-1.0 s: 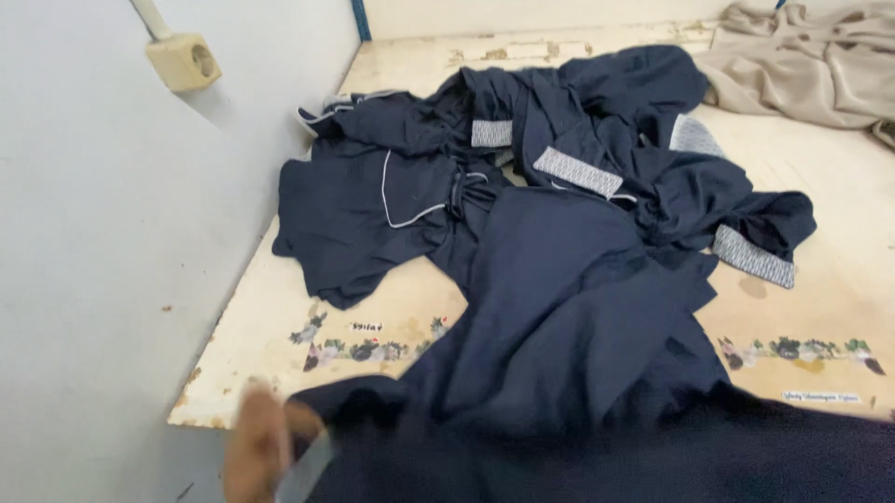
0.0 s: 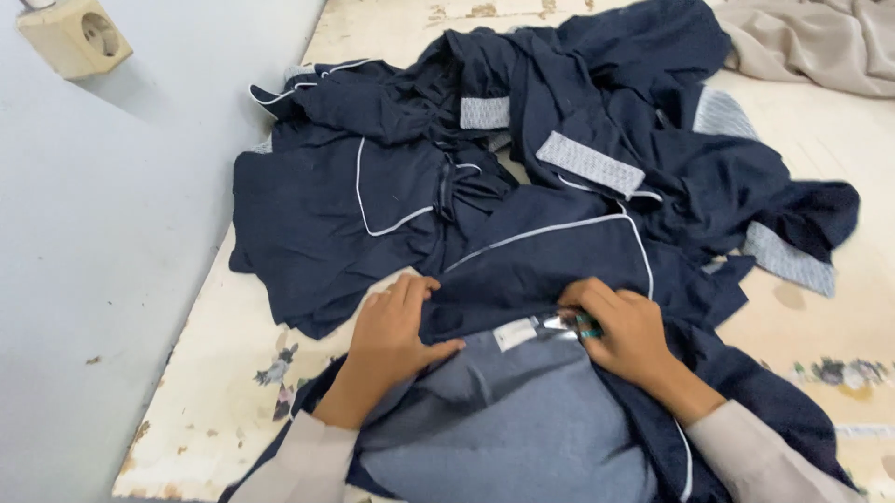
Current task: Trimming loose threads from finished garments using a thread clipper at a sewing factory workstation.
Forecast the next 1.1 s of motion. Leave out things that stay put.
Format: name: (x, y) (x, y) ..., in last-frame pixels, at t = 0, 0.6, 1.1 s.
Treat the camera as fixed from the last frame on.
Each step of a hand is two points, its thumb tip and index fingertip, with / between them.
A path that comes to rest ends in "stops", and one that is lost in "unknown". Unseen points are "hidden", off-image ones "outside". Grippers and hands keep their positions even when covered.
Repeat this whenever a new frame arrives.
navy garment with white piping and gray-blue lining: (538, 384) (535, 365) (537, 380)
green thread clipper: (576, 327) (600, 307) (549, 343)
left hand: (464, 344)/(434, 290) (492, 353)/(485, 327) (507, 353)/(468, 343)
right hand: (577, 319)/(562, 308) (567, 300)/(561, 301) (529, 345)/(530, 326)

